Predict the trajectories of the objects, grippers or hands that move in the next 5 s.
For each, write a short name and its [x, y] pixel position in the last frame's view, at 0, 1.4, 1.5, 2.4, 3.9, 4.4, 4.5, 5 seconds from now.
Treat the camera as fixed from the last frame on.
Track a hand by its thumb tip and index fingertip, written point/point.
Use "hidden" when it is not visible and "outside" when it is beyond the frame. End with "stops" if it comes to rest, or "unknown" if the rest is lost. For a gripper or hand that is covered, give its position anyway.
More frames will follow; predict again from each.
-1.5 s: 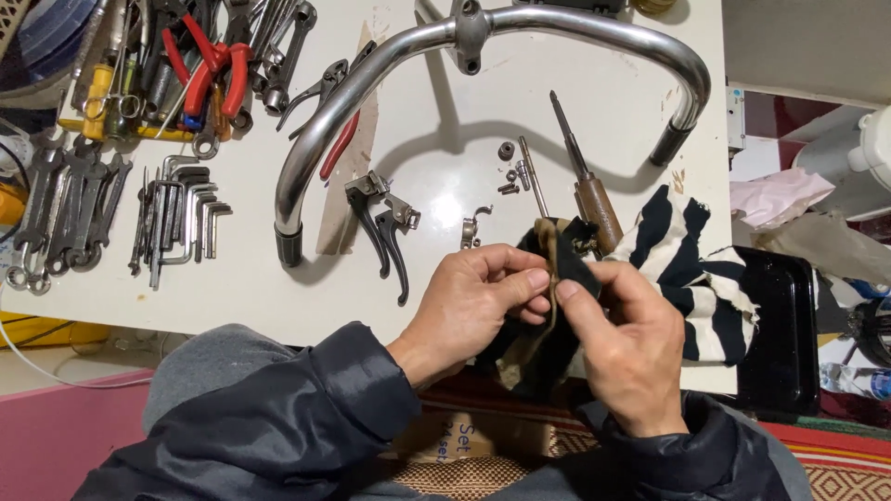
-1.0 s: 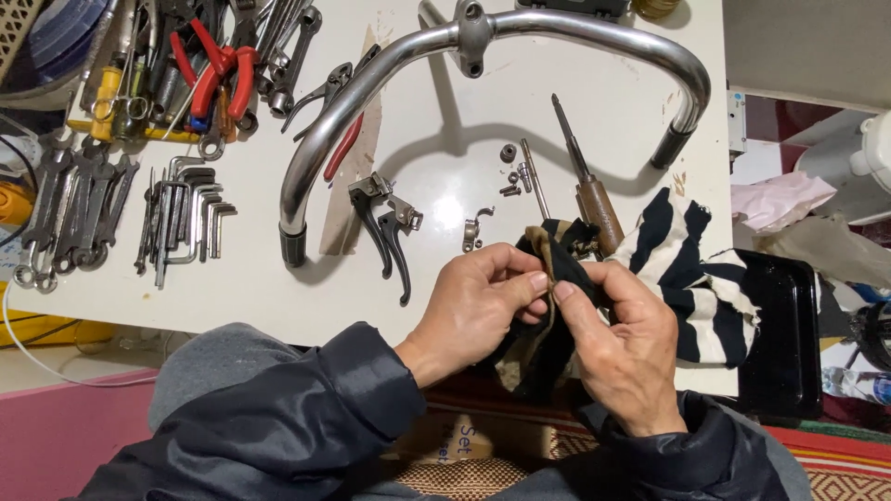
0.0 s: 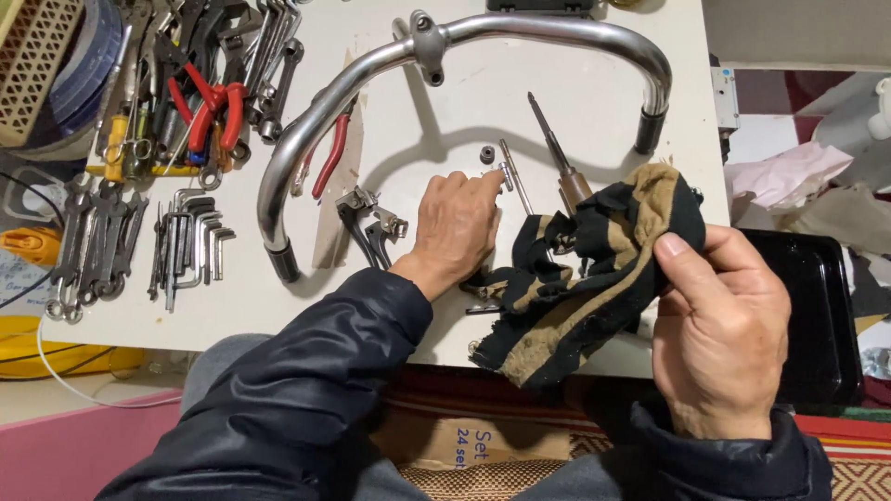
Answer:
black and tan striped rag: [592, 276] [590, 277] [588, 277] [571, 286] [522, 298] [535, 293] [524, 300] [526, 299]
small metal nut: [459, 246] [459, 246] [460, 248] [506, 242] hidden hidden hidden hidden
left hand: [485, 203]/[496, 181] [435, 236]/[437, 241] [459, 248]/[450, 245] [500, 247]/[503, 245] [515, 286]/[510, 290] [523, 270]/[530, 273] [525, 271]/[517, 280] [529, 274]/[524, 284]
right hand: [668, 240]/[665, 234] [663, 250]/[663, 239] [660, 249]/[664, 241] [617, 253]/[614, 239] [535, 293]/[534, 275] [581, 265]/[569, 244] [550, 281]/[542, 256] [553, 277]/[547, 257]

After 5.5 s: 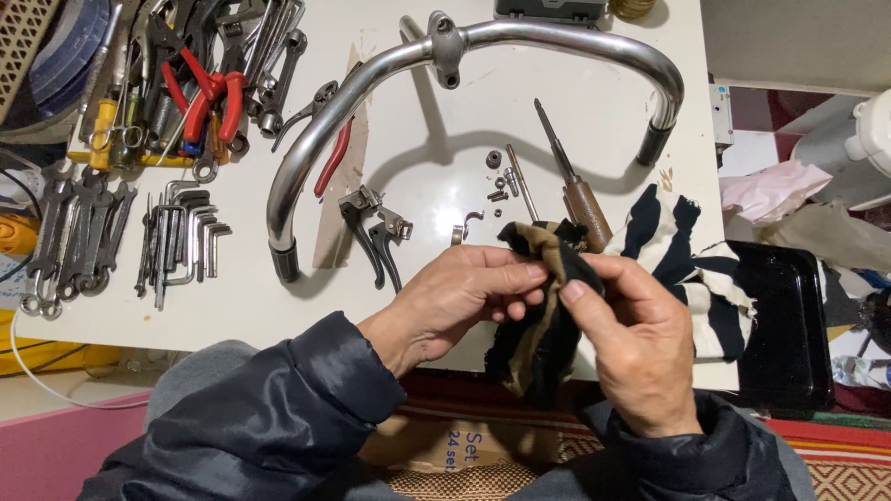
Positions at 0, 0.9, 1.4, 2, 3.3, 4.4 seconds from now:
left hand: [544, 274]/[539, 286] [543, 270]/[537, 214] [547, 281]/[545, 268] [545, 276]/[530, 287] [538, 260]/[539, 273] [543, 273]/[543, 279]
right hand: [569, 288]/[569, 265] [570, 285]/[562, 267] [569, 289]/[565, 266] [555, 296]/[574, 280] [551, 289]/[552, 264] [559, 278]/[562, 265]

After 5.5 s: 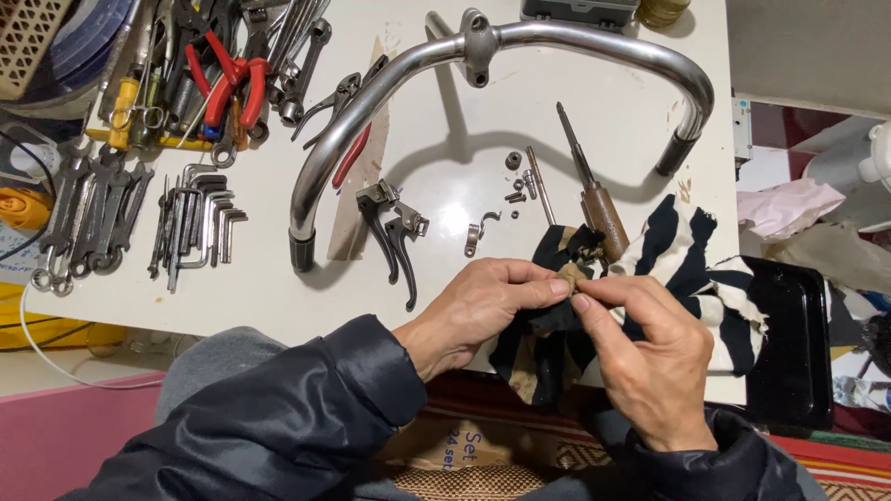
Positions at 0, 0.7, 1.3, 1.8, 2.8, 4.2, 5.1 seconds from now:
left hand: [569, 287]/[566, 292] [564, 291]/[567, 299] [563, 300]/[559, 311] [562, 297]/[574, 297] [560, 285]/[569, 285] [557, 284]/[567, 277] [559, 278]/[569, 275]
right hand: [578, 297]/[579, 288] [583, 301]/[580, 302] [576, 311]/[577, 314] [587, 307]/[583, 304] [573, 295]/[576, 288] stops

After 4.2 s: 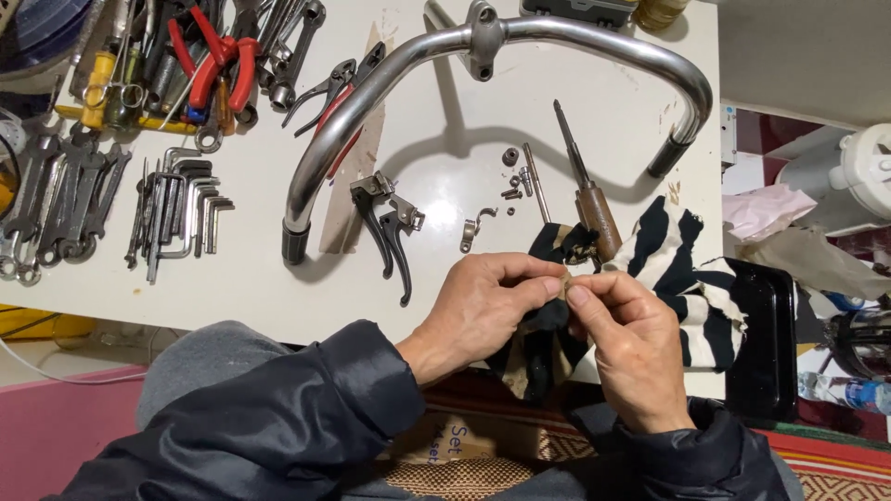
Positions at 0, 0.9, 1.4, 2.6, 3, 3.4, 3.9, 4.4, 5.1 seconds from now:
left hand: [558, 283]/[566, 276] [560, 278]/[570, 274] [561, 290]/[563, 282] [561, 286]/[562, 289] [564, 286]/[565, 285] [557, 283]/[558, 285] [561, 287]/[558, 289] [554, 285]/[551, 288] [560, 289]/[566, 279]
right hand: [571, 290]/[567, 291] [577, 292]/[574, 288] [574, 293]/[569, 283] [573, 299]/[573, 292] [583, 299]/[585, 287] [565, 293]/[562, 285] [576, 300]/[576, 289] [566, 299]/[565, 286] [580, 299]/[579, 280]

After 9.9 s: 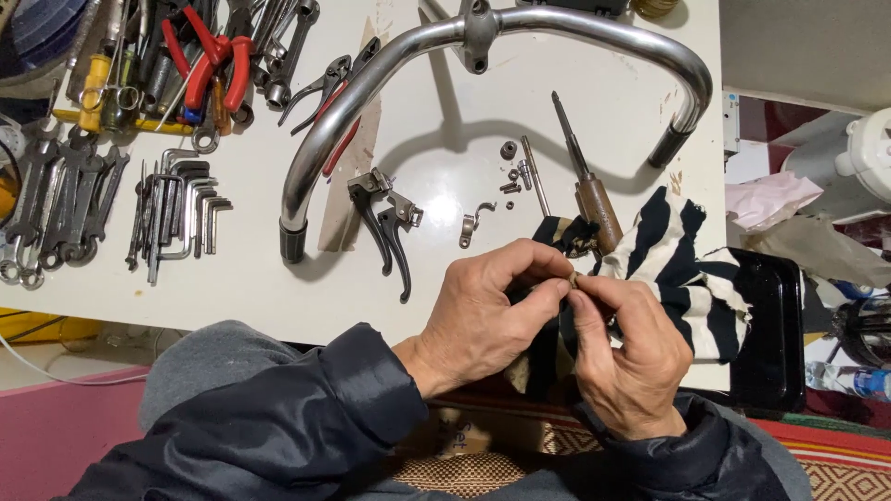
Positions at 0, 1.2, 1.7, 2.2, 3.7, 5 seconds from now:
left hand: [561, 282]/[568, 274] [562, 296]/[564, 283] [560, 297]/[563, 292] [554, 296]/[554, 290] [567, 299]/[577, 281] [563, 294]/[572, 285]
right hand: [577, 290]/[580, 283] [572, 304]/[572, 293] [568, 306]/[570, 298] [561, 309]/[562, 305] [577, 299]/[572, 299] [575, 297]/[575, 293]

